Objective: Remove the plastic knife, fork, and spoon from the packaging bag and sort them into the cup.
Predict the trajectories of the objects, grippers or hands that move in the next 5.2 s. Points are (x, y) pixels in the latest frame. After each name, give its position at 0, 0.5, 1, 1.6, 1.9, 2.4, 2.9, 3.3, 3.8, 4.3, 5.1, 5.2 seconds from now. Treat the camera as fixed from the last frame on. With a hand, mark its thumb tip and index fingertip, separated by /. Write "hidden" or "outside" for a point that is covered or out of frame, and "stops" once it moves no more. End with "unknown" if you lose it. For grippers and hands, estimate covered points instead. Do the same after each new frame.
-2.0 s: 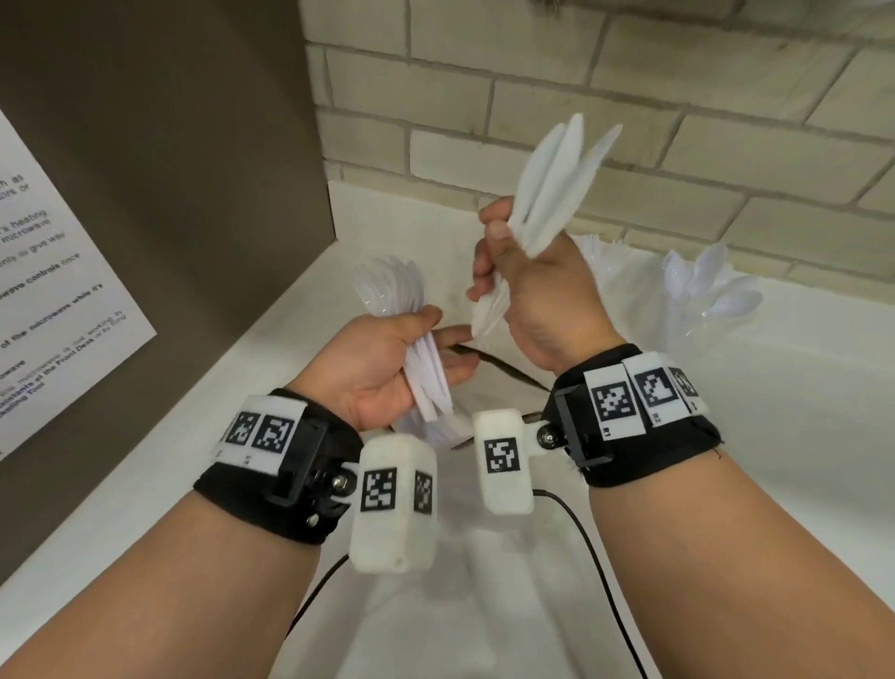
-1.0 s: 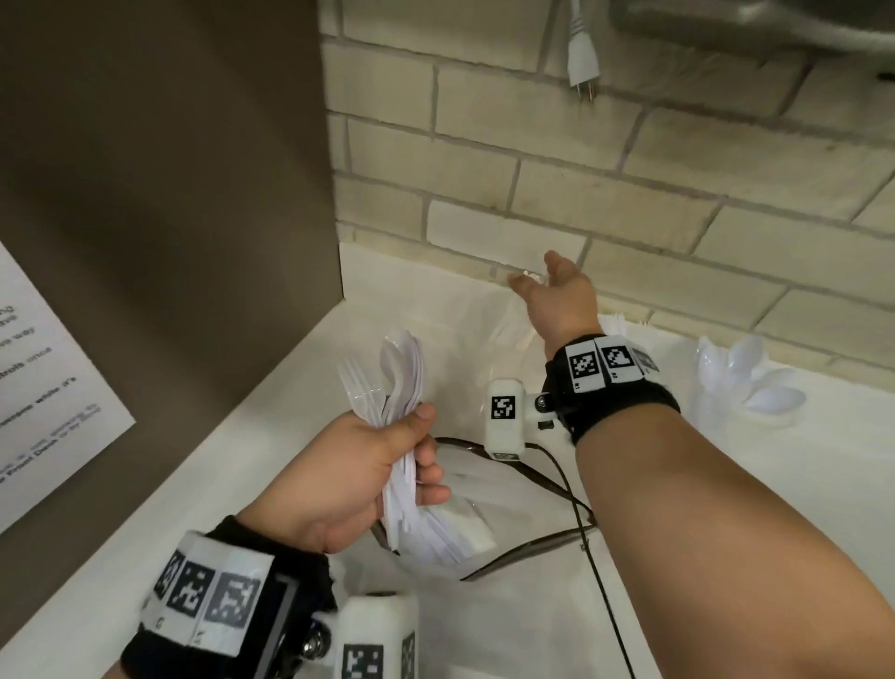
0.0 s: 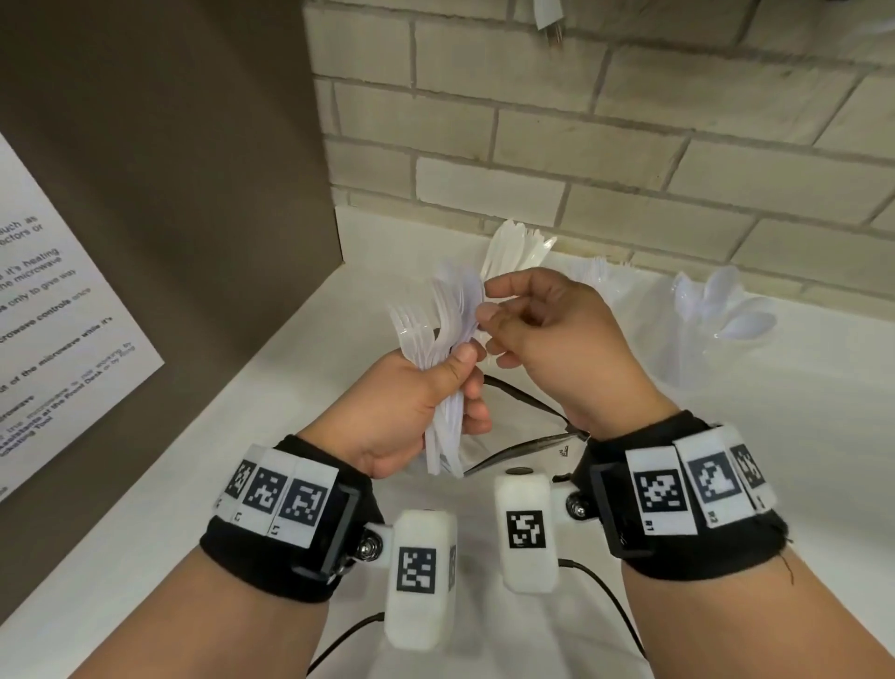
clear zip bag with dark rim: (506, 427) (506, 427) (506, 427) (506, 427) (506, 427) (506, 427) (506, 427) (506, 427) (506, 427) (514, 441) (556, 431) (559, 423)
bunch of plastic spoons and forks: (443, 361) (435, 366) (447, 353) (444, 364) (446, 368) (439, 369) (485, 337) (511, 343) (555, 323) (771, 233) hidden hidden
bunch of plastic forks: hidden hidden hidden (548, 312) (517, 323) (540, 333) (693, 231) hidden hidden hidden hidden hidden
left hand: (478, 348)/(491, 363) (483, 366)/(484, 355) (482, 382)/(469, 359) (460, 335)/(491, 358) (462, 336)/(501, 350) (460, 345)/(471, 369) (513, 334)/(514, 342) (532, 350)/(542, 346) (564, 340)/(585, 351) (506, 405)/(507, 397) (519, 482)/(532, 370) (526, 483)/(535, 369)
right hand: (478, 303)/(483, 293) (445, 306)/(456, 337) (436, 339)/(450, 356) (501, 292)/(511, 298) (462, 311)/(468, 334) (528, 285)/(514, 287) (665, 225)/(665, 210) (612, 253)/(659, 224) (551, 267)/(548, 251) (811, 191)/(810, 174) (671, 293)/(651, 277) (592, 342)/(562, 347)

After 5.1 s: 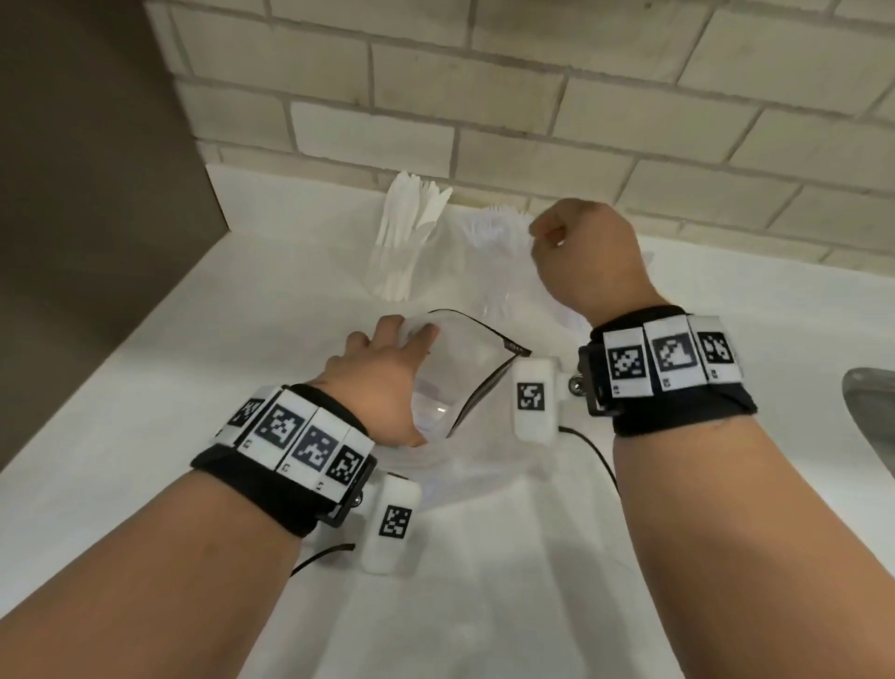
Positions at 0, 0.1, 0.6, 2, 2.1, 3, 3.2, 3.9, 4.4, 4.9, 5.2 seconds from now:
clear zip bag with dark rim: (459, 385) (457, 377) (407, 401) (395, 428) (395, 429) (380, 412) (375, 407) (375, 417) stops
bunch of mixed plastic cutlery: hidden hidden (400, 422) (392, 386) (391, 386) (398, 342) (399, 317) (423, 314) (454, 275) (420, 249) (412, 253)
left hand: (424, 439)/(431, 327) (430, 439)/(433, 325) (378, 434)/(371, 370) (356, 388)/(380, 344) (353, 388)/(382, 346) (385, 382)/(364, 354) (367, 464)/(354, 357) (397, 379)/(378, 266) (346, 255)/(358, 249) (351, 275)/(417, 305) (346, 266)/(420, 311)
right hand: (552, 235)/(536, 221) (478, 291)/(450, 299) (418, 459)/(409, 384) (386, 431)/(394, 389) (385, 428)/(394, 396) (395, 387)/(389, 366) (372, 353)/(376, 331) (371, 368)/(387, 341) (405, 266)/(409, 269) (345, 270)/(360, 262) (341, 289)/(353, 273)

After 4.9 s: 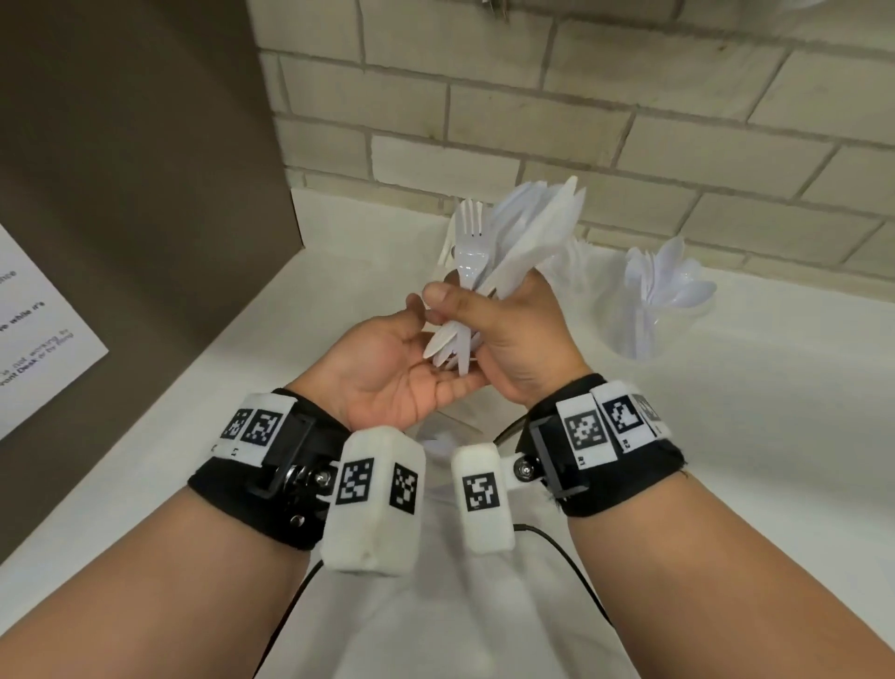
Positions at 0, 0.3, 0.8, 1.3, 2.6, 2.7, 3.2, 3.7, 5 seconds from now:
bunch of mixed plastic cutlery: (496, 273) (489, 277) (434, 336) (416, 317) (452, 326) (455, 324) (460, 328) (463, 326) (392, 316)
few white plastic knives: hidden hidden hidden hidden (502, 244) (501, 249) (503, 253) (515, 239) (562, 166)
left hand: (427, 294)/(483, 324) (424, 286)/(486, 330) (487, 343)/(494, 335) (461, 303)/(456, 322) (472, 353)/(461, 334) (471, 357)/(457, 307) (471, 363)/(457, 328) (472, 363)/(457, 327) (424, 292)/(423, 298)
right hand: (428, 289)/(441, 283) (422, 306)/(434, 292) (397, 407)/(384, 374) (392, 398)/(402, 409) (448, 275)/(479, 288) (452, 285)/(476, 294) (455, 278)/(479, 292) (492, 239)/(494, 253) (546, 160)/(535, 156)

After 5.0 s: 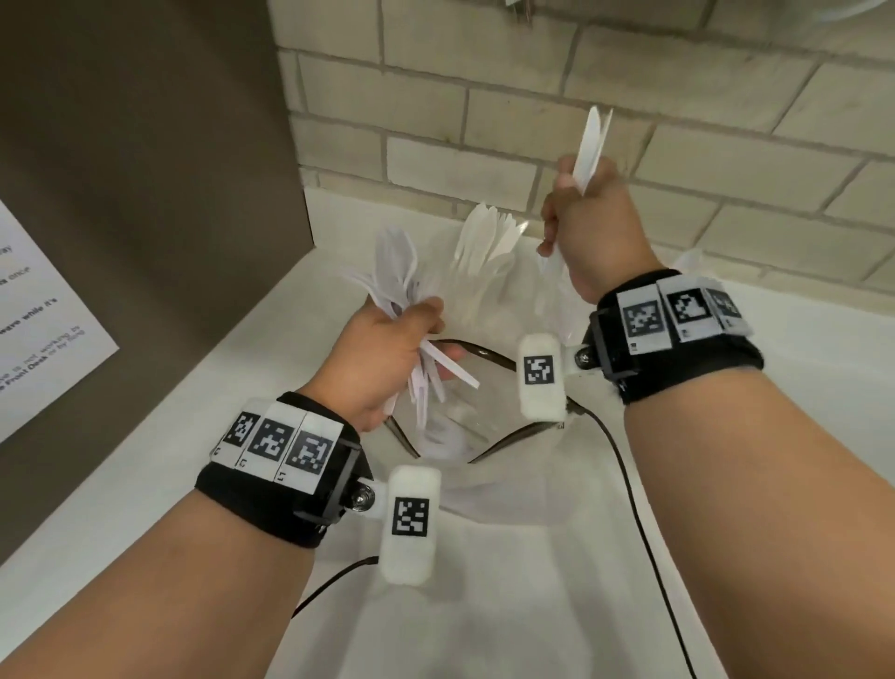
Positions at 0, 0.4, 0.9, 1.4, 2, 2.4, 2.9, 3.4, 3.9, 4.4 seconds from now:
bunch of mixed plastic cutlery: (406, 322) (357, 297) (387, 292) (436, 314) (460, 320) (458, 317) (447, 316) (442, 326) (441, 322) (451, 327)
few white plastic knives: (583, 175) (508, 159) hidden hidden hidden hidden hidden hidden hidden hidden
bunch of plastic forks: hidden hidden hidden hidden hidden (493, 304) (498, 324) (521, 315) (522, 290) (530, 285)
left hand: (439, 299)/(437, 305) (386, 271)/(394, 279) (410, 269)/(428, 277) (468, 301)/(487, 304) (475, 302)/(499, 309) (477, 309)/(494, 313) (472, 309)/(489, 315) (475, 321)/(490, 316) (461, 304)/(480, 316) (466, 303)/(477, 340)
right hand: (567, 168)/(556, 164) (490, 159)/(479, 145) (491, 176)/(483, 145) (446, 280)/(453, 315) (479, 284)/(472, 306) (469, 276)/(472, 289) (476, 291)/(475, 293) (456, 289)/(473, 300) (496, 270)/(496, 274) (474, 273)/(491, 251)

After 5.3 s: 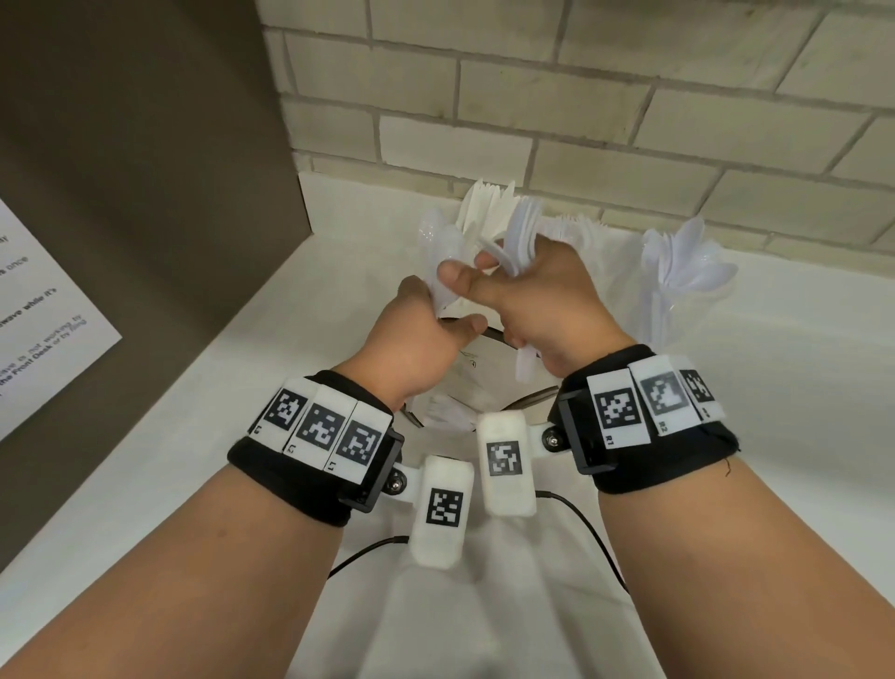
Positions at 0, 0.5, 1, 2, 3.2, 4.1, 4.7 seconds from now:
clear zip bag with dark rim: (468, 385) (468, 385) (468, 385) (468, 385) (521, 396) (490, 427) (485, 420)
bunch of mixed plastic cutlery: (441, 273) (431, 282) (510, 264) (544, 267) hidden hidden hidden
bunch of plastic forks: (520, 266) (594, 220) (646, 161) hidden hidden hidden hidden
left hand: (484, 304)/(447, 302) (458, 294)/(449, 304) (507, 298)/(525, 297) (532, 291)/(552, 311) (515, 461)/(505, 358) (437, 486)/(446, 442) (440, 476)/(432, 456)
right hand: (448, 259)/(480, 258) (572, 201)/(566, 198) (616, 142)/(624, 128) (544, 206)/(539, 187) (691, 233)/(705, 203) (486, 475)/(503, 418) (508, 466)/(505, 417)

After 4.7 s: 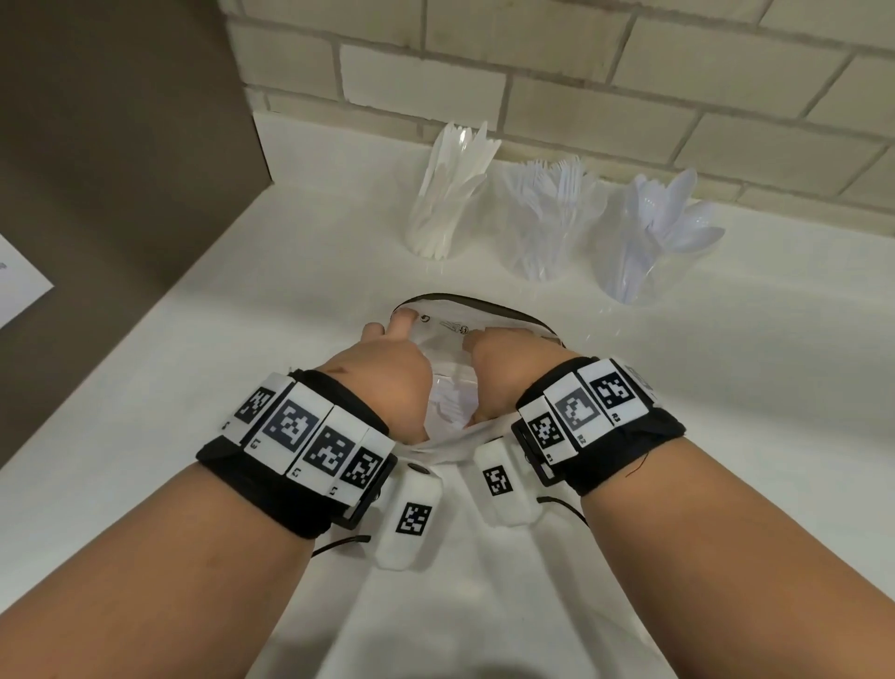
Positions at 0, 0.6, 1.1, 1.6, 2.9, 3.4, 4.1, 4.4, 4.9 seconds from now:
clear zip bag with dark rim: (454, 371) (459, 385) (455, 388) (445, 381) (443, 381) (433, 370) (425, 357) stops
bunch of mixed plastic cutlery: (452, 392) (452, 373) (462, 370) (449, 394) (501, 309) (524, 265) (559, 175) (497, 126) (468, 197)
left hand: (409, 427)/(400, 407) (410, 455)/(448, 435) (405, 456)/(445, 412) (400, 434)/(420, 420) (391, 443)/(415, 360) (359, 420)/(357, 380) (403, 208)/(417, 245) (407, 229)/(468, 264) (419, 212)/(475, 227)
right hand: (479, 417)/(476, 370) (454, 417)/(468, 374) (462, 393)/(487, 370) (459, 419)/(471, 391) (465, 312)/(465, 324) (498, 232)/(490, 249) (535, 119)/(529, 144) (429, 87)/(460, 96) (395, 218)/(413, 214)

